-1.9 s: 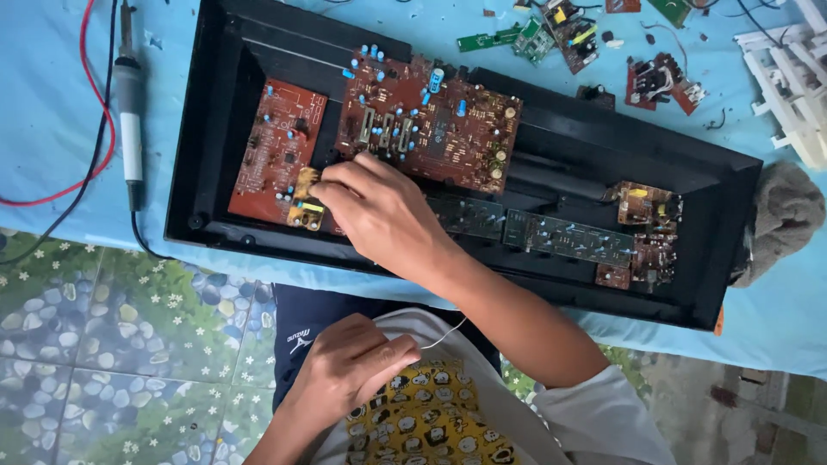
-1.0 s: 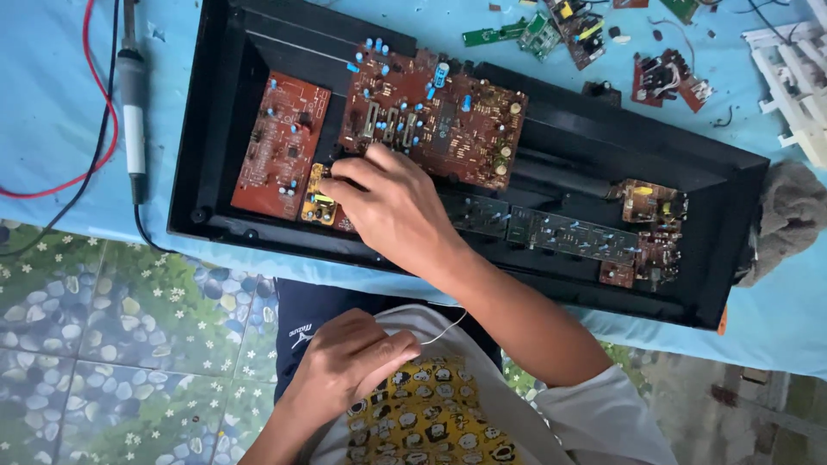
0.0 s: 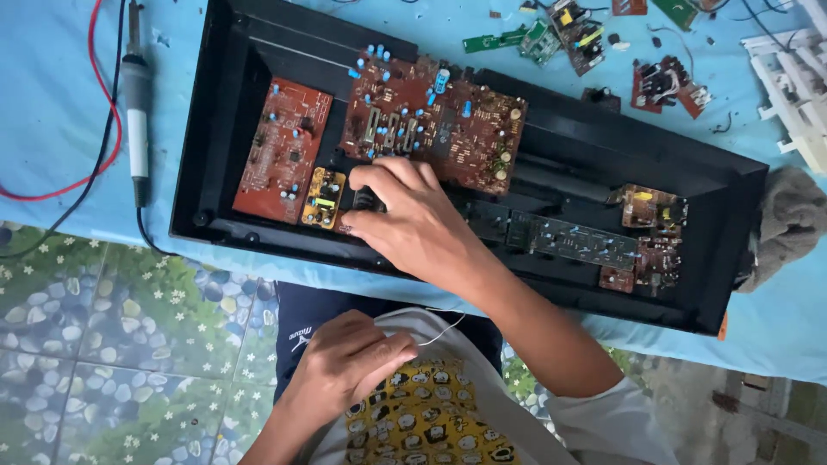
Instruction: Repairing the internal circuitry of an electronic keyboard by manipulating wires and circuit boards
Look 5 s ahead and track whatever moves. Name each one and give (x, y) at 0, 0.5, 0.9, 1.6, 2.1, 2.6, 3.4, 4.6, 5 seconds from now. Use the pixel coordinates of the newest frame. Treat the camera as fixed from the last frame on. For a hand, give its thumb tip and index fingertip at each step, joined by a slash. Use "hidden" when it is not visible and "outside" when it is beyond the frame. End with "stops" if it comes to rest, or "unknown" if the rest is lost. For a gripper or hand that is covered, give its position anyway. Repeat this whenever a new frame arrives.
small red circuit board: (346, 223) (345, 222) (347, 221) (360, 222) (356, 221) (356, 222) (372, 234) (358, 230) (360, 228)
right hand: (355, 227)/(352, 227) (358, 222)/(355, 224) (356, 222)/(355, 224) (392, 233)/(394, 217) (377, 230)/(377, 216) (386, 222)/(377, 219) (397, 247)/(396, 248) (365, 230)/(367, 219) (362, 230)/(371, 225)

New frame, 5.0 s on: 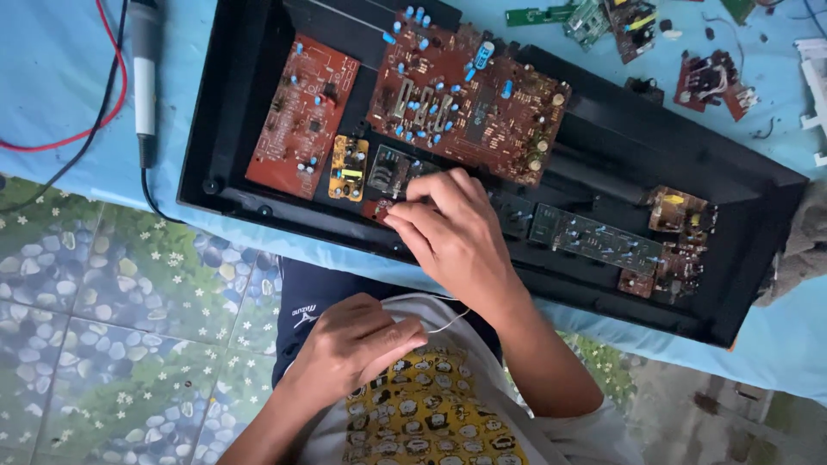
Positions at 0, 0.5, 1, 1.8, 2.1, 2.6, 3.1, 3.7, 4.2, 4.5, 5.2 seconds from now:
right hand: (386, 215)/(396, 211) (420, 225)/(435, 219) (420, 218)/(434, 214) (405, 216)/(398, 207) (406, 221)/(397, 208) (383, 204)/(373, 179) (344, 194)/(330, 177) (340, 207)/(317, 163) (360, 193)/(346, 152) (342, 199)/(335, 177) (342, 199)/(336, 190)

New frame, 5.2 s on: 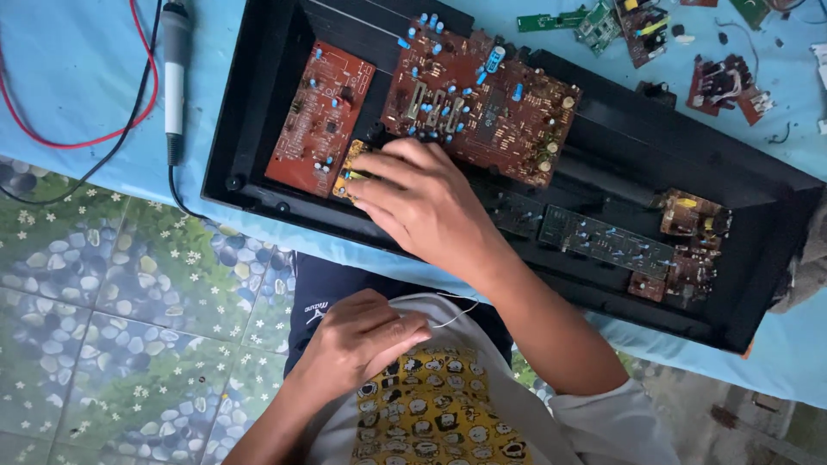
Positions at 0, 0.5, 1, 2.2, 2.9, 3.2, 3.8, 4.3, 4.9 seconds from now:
thin white wire: (451, 320) (449, 320) hidden (467, 340) (478, 340) (485, 336) (486, 335) (484, 331) (517, 326)
left hand: (427, 337)/(418, 324) (423, 335)/(419, 323) (416, 329)/(421, 320) (447, 342)/(445, 334) (454, 344)/(469, 328) (455, 335)/(467, 325) (471, 340)/(482, 328) (465, 331)/(479, 319) (440, 317)/(453, 304)
right hand: (357, 196)/(351, 187) (356, 205)/(350, 194) (436, 343)/(425, 319) (483, 345)/(482, 336) (496, 345)/(494, 343) (508, 342)/(504, 340) (505, 339)/(502, 337) (502, 337)/(497, 330) (522, 330)/(518, 327)

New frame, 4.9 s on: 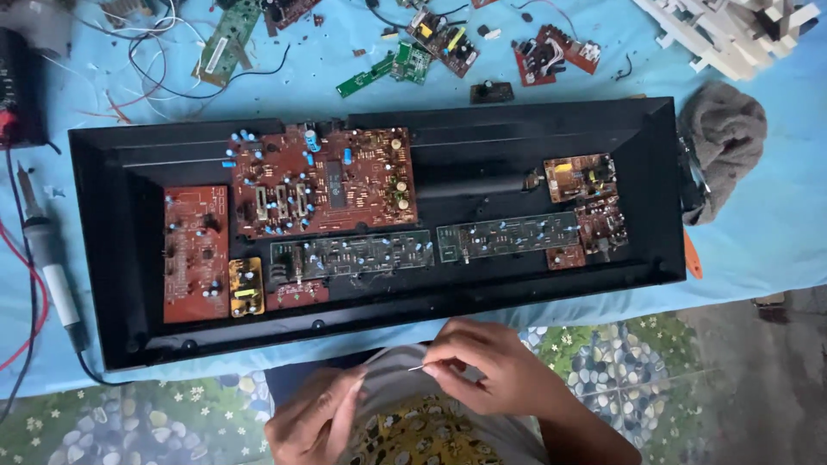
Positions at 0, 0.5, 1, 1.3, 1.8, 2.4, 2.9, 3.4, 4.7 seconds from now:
thin white wire: (421, 367) (446, 316) (462, 280) (449, 265) (443, 260) (436, 258) (432, 255) stops
left hand: (357, 386)/(362, 370) (381, 371)/(369, 351) (364, 352)/(358, 338) (374, 325)/(348, 287) (398, 326)/(372, 277) stops
right hand: (426, 370)/(424, 367) (450, 321)/(450, 323) (445, 281)/(444, 279) (431, 269)/(428, 261) (425, 263)/(422, 256) (416, 258)/(416, 253) (411, 256)/(410, 250) stops

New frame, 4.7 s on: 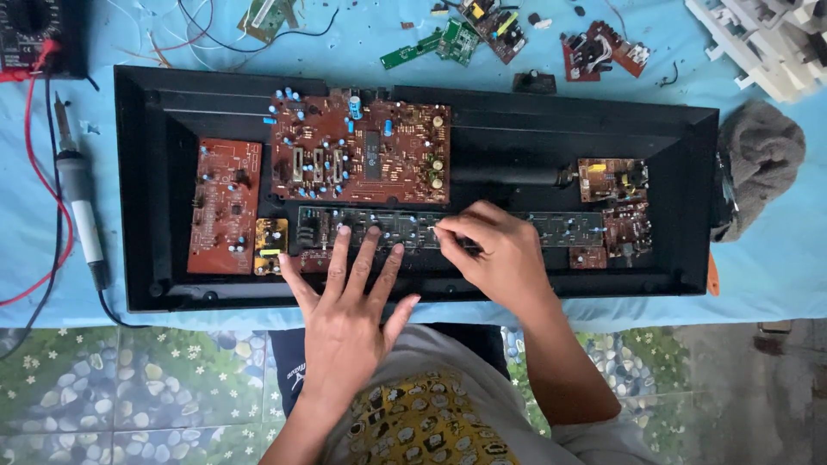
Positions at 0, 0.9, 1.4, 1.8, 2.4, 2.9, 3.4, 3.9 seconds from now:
thin white wire: (457, 234) (461, 235) (463, 236) (481, 243) (501, 231) (502, 226) (496, 226) (490, 209)
left hand: (422, 297)/(399, 248) (446, 282)/(429, 230) (449, 278)/(428, 233) (450, 279)/(427, 233) (454, 279)/(429, 232) stops
right hand: (441, 230)/(438, 226) (440, 235)/(437, 235) (440, 239)/(434, 206) (511, 270)/(506, 245) (570, 250)/(563, 233) (575, 242)/(572, 227) (572, 238)/(567, 231) (554, 232)/(546, 224)

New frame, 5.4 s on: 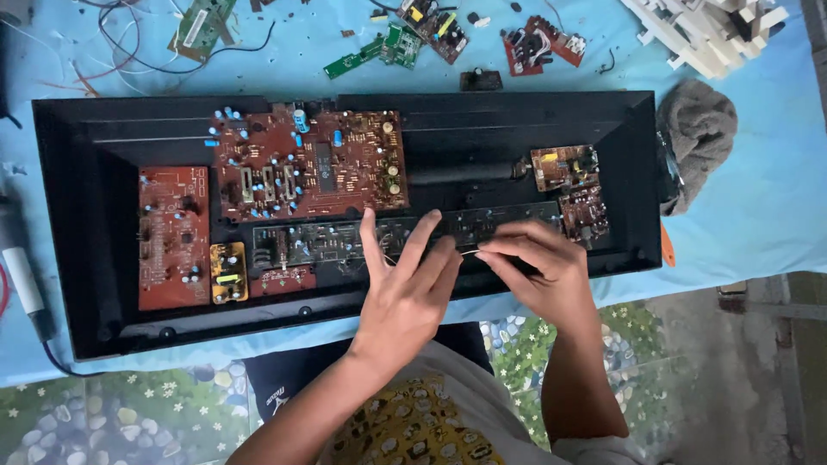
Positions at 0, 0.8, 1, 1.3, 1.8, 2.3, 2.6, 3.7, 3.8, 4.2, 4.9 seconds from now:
thin white wire: (465, 253) (475, 239) (475, 238) (476, 240) hidden hidden hidden hidden hidden hidden hidden
left hand: (458, 258)/(455, 255) (454, 249)/(472, 235) (453, 249)/(468, 235) (457, 246)/(465, 237) (457, 235)/(465, 230) (453, 226)/(463, 227) (457, 230)/(470, 234) (462, 231)/(471, 231) (456, 231)/(468, 229) stops
right hand: (480, 251)/(481, 248) (477, 238)/(478, 238) (477, 236)/(479, 237) (488, 234)/(488, 233) (506, 230)/(508, 226) stops

